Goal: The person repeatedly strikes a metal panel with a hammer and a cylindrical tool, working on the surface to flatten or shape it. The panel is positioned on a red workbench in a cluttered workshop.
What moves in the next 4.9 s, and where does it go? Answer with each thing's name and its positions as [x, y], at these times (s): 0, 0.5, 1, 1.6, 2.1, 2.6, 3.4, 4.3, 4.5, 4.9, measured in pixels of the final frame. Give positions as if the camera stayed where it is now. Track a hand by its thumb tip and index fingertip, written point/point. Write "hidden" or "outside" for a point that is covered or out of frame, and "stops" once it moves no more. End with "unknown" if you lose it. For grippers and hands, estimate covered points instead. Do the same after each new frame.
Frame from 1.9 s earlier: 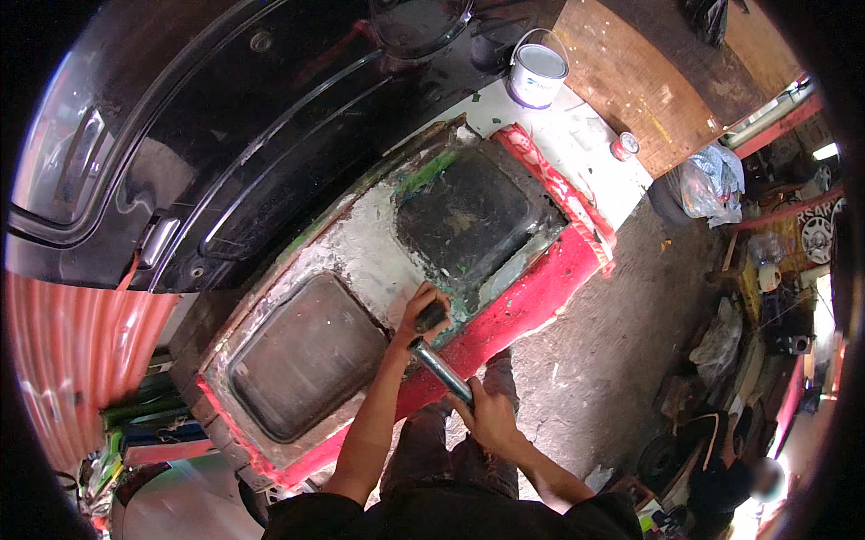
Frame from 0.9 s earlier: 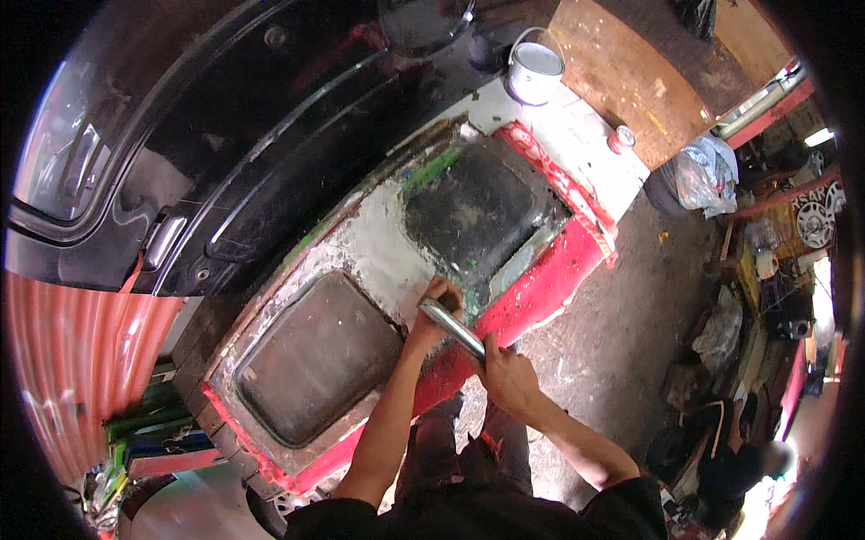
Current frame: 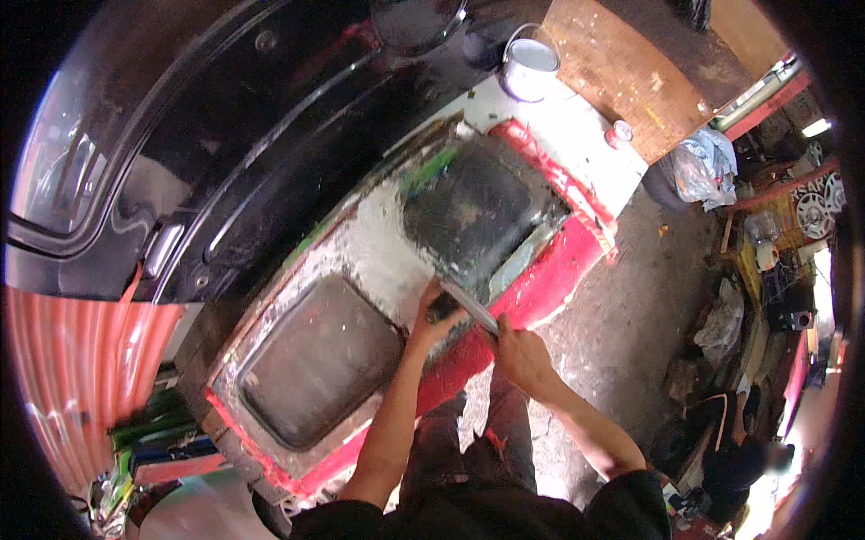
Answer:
shiny metal pipe: [489, 323] [436, 384] [440, 378] [442, 371] [466, 348] [481, 330] [473, 339] [469, 359] [451, 377] [450, 378]
right hand: [485, 337]/[502, 324] [429, 399]/[445, 372] [432, 391]/[451, 371] [439, 376]/[459, 356] [460, 370]/[474, 351] [480, 345]/[497, 331] [471, 352]/[488, 336] [461, 374]/[479, 356] [450, 388]/[463, 368] [447, 390]/[461, 365]

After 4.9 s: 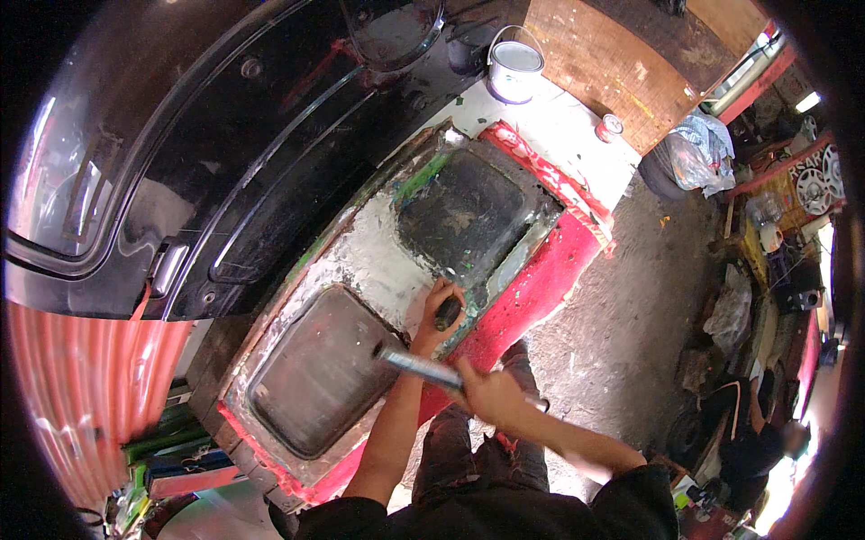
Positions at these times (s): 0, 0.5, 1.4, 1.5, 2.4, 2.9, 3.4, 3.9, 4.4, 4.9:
shiny metal pipe: [450, 379] [479, 347] [474, 385] [474, 385] [496, 377] [520, 362] [547, 384] [526, 359] [510, 379] [517, 370]
chisel with dark handle: [447, 312] [454, 307] [442, 324] [447, 321] [472, 323] [478, 314] [476, 313] [473, 326] [466, 322] [466, 319]
left hand: [464, 309]/[460, 305] [467, 307]/[461, 304] [464, 315]/[455, 310] [467, 312]/[458, 306] [482, 318]/[471, 304] [488, 301]/[470, 295] [487, 301]/[471, 295] [480, 313]/[468, 307] stops
right hand: [447, 391]/[460, 367] [475, 360]/[491, 346] [468, 400]/[487, 390] [470, 399]/[488, 389] [494, 393]/[502, 377] [508, 373]/[522, 351] [512, 368]/[525, 356] [518, 370]/[527, 363] [498, 386]/[508, 368] [506, 378]/[514, 363]

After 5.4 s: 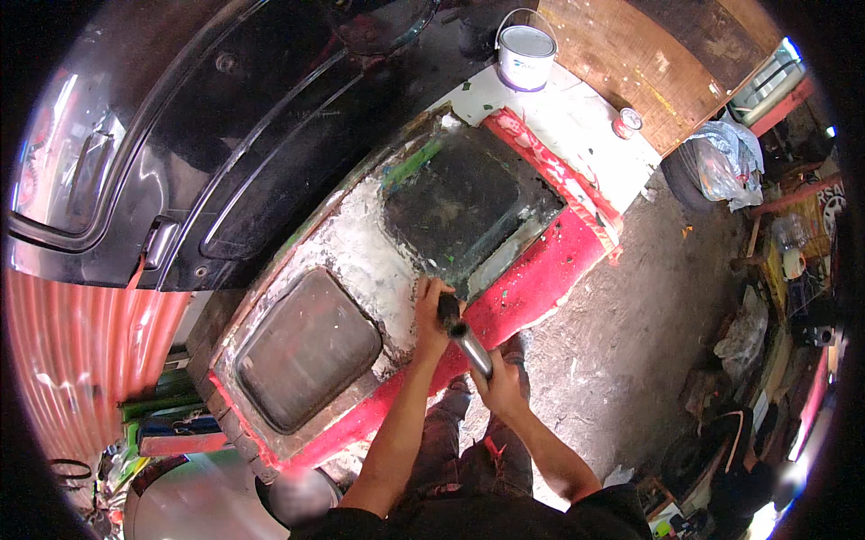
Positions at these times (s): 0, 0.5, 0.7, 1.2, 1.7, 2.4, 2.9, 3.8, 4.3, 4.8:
shiny metal pipe: [480, 360] [485, 367] [477, 372] [490, 365] [483, 362] [466, 352] [459, 373] [450, 349] [468, 342] [428, 392]
chisel with dark handle: [447, 308] [448, 313] [448, 310] [441, 325] [436, 319] [433, 302] [442, 313] [433, 304] [419, 310] [428, 314]
left hand: [461, 302]/[450, 292] [461, 303]/[448, 294] [459, 301]/[449, 292] [453, 313]/[441, 304] [455, 309]/[440, 300] [450, 303]/[439, 291] [457, 305]/[448, 294] [448, 300]/[443, 289] [439, 301]/[434, 293] [445, 309]/[440, 298]
right hand: [469, 372]/[482, 359] [472, 380]/[485, 366] [468, 375]/[481, 364] [481, 376]/[494, 375] [475, 375]/[487, 367] [458, 365]/[473, 351] [450, 382]/[464, 372] [446, 362]/[458, 347] [464, 359]/[479, 349] [423, 401]/[436, 388]

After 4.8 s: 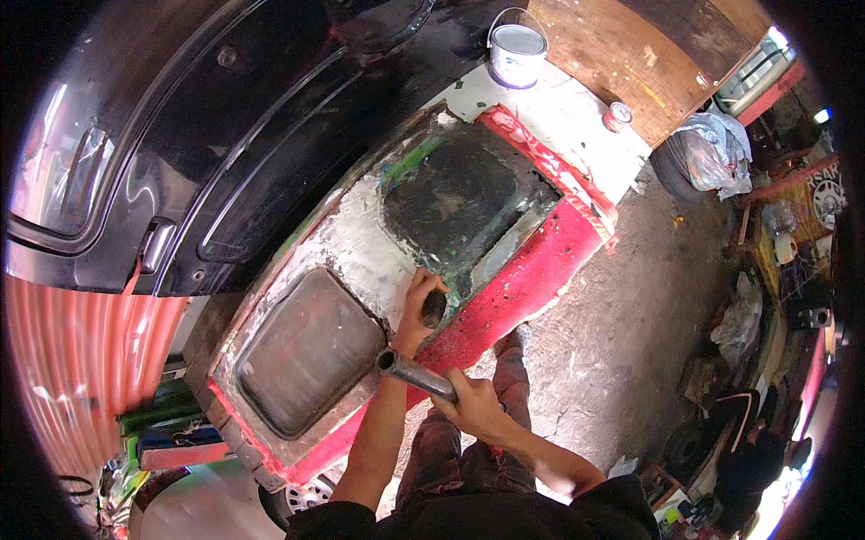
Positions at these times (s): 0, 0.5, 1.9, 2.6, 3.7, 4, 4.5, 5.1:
shiny metal pipe: [438, 386] [451, 378] [484, 368] [479, 364] [478, 366] [499, 328] [468, 367] [481, 345]
chisel with dark handle: [434, 308] [440, 308] [449, 313] [444, 307] [448, 307] [447, 300] [446, 308] [449, 297]
left hand: [451, 303]/[445, 291] [451, 303]/[450, 292] [472, 302]/[457, 293] [459, 300]/[452, 287] [463, 294]/[454, 287] [460, 292]/[454, 284] [462, 295]/[454, 288] [466, 287]/[456, 281]
right hand: [433, 395]/[446, 381] [443, 389]/[457, 377] [473, 379]/[486, 370] [470, 377]/[486, 368] [474, 369]/[488, 354] [499, 342]/[507, 329] [460, 378]/[472, 363] [481, 357]/[492, 342]

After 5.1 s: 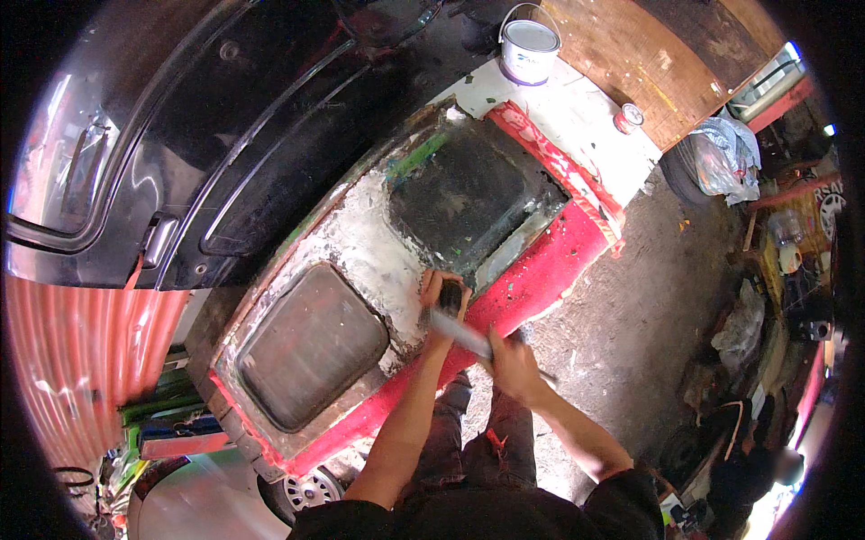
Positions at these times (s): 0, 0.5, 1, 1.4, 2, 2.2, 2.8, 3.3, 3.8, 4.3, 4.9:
shiny metal pipe: [481, 346] [479, 346] [475, 369] [463, 369] [470, 362] [459, 373] [507, 352] [544, 281] [539, 229] [535, 241] [502, 222]
chisel with dark handle: [450, 297] [449, 298] [447, 306] [443, 307] [454, 310] [442, 314] [418, 299] [405, 295] [426, 284] [412, 277] [408, 267]
left hand: [467, 288]/[457, 282] [467, 288]/[456, 282] [463, 296]/[456, 288] [459, 298]/[455, 289] [466, 301]/[462, 290] [460, 305]/[455, 294] [440, 293]/[427, 282] [416, 283]/[402, 283] [445, 277]/[422, 276] [429, 272]/[411, 273] [430, 258]/[411, 259]
right hand: [480, 358]/[492, 343] [479, 358]/[492, 342] [470, 384]/[483, 367] [456, 381]/[471, 365] [463, 373]/[478, 354] [453, 387]/[468, 368] [504, 372]/[512, 359] [533, 289]/[541, 287] [539, 241]/[539, 231] [532, 253]/[533, 249] [496, 234]/[502, 225]

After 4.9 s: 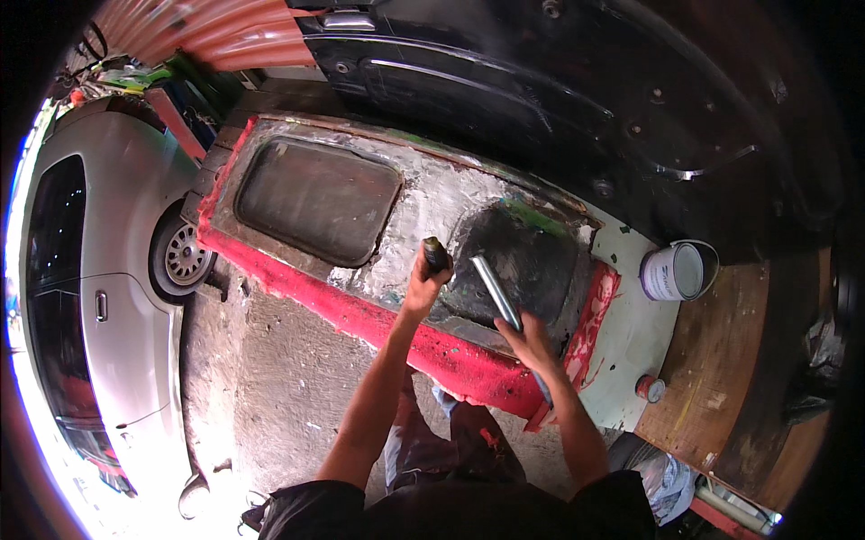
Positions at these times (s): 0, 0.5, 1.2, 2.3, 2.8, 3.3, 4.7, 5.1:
shiny metal pipe: [511, 321] [499, 230] [515, 187] [448, 214] [437, 199] [430, 216] [434, 203] [468, 225]
chisel with dark handle: [435, 256] [447, 258] [445, 256] [417, 273] [412, 281] [412, 281] [421, 277] [414, 277]
left hand: [452, 272]/[444, 256] [464, 268]/[454, 260] [464, 265]/[453, 259] [437, 266]/[424, 270] [430, 271]/[419, 276] [428, 271]/[418, 277] [438, 269]/[428, 273] [431, 269]/[421, 273]
right hand: [498, 321]/[508, 323] [489, 230]/[499, 222] [494, 189]/[510, 200] [445, 226]/[449, 215] [429, 210]/[433, 200] [423, 227]/[431, 217] [427, 210]/[435, 203] [457, 229]/[465, 224]

